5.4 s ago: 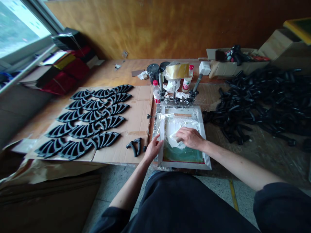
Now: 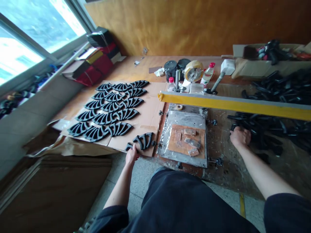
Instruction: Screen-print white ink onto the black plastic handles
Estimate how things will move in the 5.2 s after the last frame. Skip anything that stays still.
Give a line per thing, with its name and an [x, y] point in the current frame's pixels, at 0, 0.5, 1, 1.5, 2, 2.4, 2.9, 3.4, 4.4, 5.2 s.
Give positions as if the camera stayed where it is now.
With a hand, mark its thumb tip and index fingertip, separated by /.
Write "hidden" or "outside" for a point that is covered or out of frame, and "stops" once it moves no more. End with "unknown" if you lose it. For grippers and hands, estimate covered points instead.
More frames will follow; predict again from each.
aluminium screen-printing frame: [221, 102] [221, 102] [197, 139] [193, 137] [194, 137] [205, 130] [213, 108] stops
ink-covered squeegee: [196, 89] [196, 89] [196, 89] [187, 140] [190, 139] [197, 92] stops
black plastic handle: [235, 128] [185, 136] hidden hidden hidden hidden [181, 136] [130, 149] hidden hidden
bunch of nested black handles: hidden hidden hidden hidden hidden hidden hidden hidden [142, 140] [139, 103]
black plastic handle: hidden hidden hidden hidden hidden hidden hidden [241, 136] [190, 136] [189, 137]
left hand: [135, 144]/[139, 150] [153, 117]/[155, 121] [167, 131]/[170, 128] [170, 139]/[169, 132] [171, 139]/[169, 132] [160, 116]/[172, 120] [181, 137]/[186, 142] [132, 146]/[139, 152] [149, 147]/[143, 140] [144, 109]/[141, 105]
right hand: [232, 131]/[234, 130] [192, 139]/[184, 135] unknown

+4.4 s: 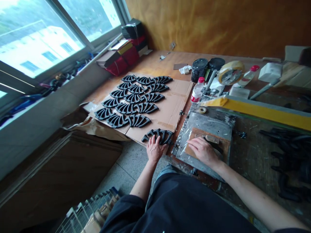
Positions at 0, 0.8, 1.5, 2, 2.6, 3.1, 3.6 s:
aluminium screen-printing frame: [253, 110] [253, 110] [253, 110] [253, 110] [277, 128] [217, 148] [215, 146]
ink-covered squeegee: [239, 93] [239, 93] [239, 93] [239, 93] [239, 93] [239, 93] [218, 154]
bunch of nested black handles: [158, 136] [161, 98] [179, 82] stops
left hand: [165, 145]/[160, 137] [166, 106]/[164, 101] [182, 91]/[182, 84] [163, 116]/[165, 115] [190, 102]/[194, 100] [195, 142]/[191, 132] [192, 141]/[189, 134]
right hand: [190, 145]/[186, 143] [164, 126]/[165, 120] [164, 132]/[165, 123] [165, 131]/[165, 125] [207, 158]/[202, 153] [235, 128]/[240, 117] [218, 154]/[213, 155]

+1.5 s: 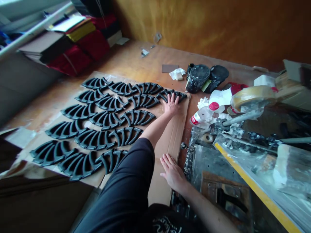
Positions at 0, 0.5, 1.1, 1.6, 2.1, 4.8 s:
aluminium screen-printing frame: [272, 178] [272, 178] outside [234, 199] [229, 192] hidden
ink-covered squeegee: [293, 172] [293, 172] [293, 172] [293, 172] outside [284, 173]
black plastic handle: [231, 201] [231, 201] [231, 201] hidden hidden [189, 198]
left hand: [178, 108]/[177, 99] [158, 154]/[159, 149] [241, 208]/[230, 175] [222, 224]/[208, 193] [210, 206]/[200, 185] [168, 188]/[169, 177]
right hand: [161, 175]/[160, 159] [163, 176]/[161, 163] outside/[229, 231] [276, 199]/[282, 180] outside [285, 184]/[289, 183]

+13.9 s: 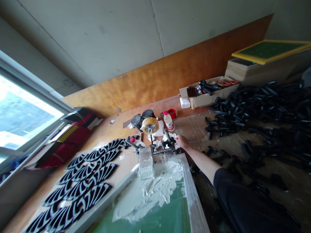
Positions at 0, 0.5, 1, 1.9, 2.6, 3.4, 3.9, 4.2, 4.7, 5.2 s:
black plastic handle: hidden hidden [152, 230] outside outside outside outside outside [159, 228] [197, 210]
white wiping cloth: [173, 137] [177, 139] [202, 156] outside outside outside [158, 215] [157, 222] [173, 178] [184, 147]
right hand: [176, 141]/[176, 142] [179, 137]/[181, 138] [209, 164]/[208, 164] outside/[162, 224] outside outside [155, 213]/[157, 204] [155, 229]/[158, 213] unknown

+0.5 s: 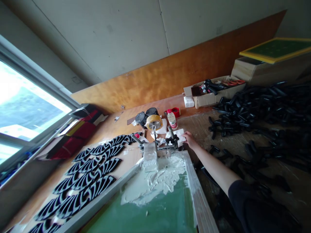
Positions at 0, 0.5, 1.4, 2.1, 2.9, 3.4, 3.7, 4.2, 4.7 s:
black plastic handle: hidden [154, 221] [143, 229] outside outside [150, 231] [153, 232] [160, 218] [198, 204]
white wiping cloth: [180, 137] [205, 154] [161, 228] [148, 226] [150, 229] [160, 206] [159, 213] [176, 173] [187, 145]
right hand: [182, 135]/[184, 136] [211, 161]/[210, 161] [162, 224]/[164, 215] outside/[144, 228] outside/[144, 231] [157, 204]/[160, 197] [158, 218]/[160, 204] unknown

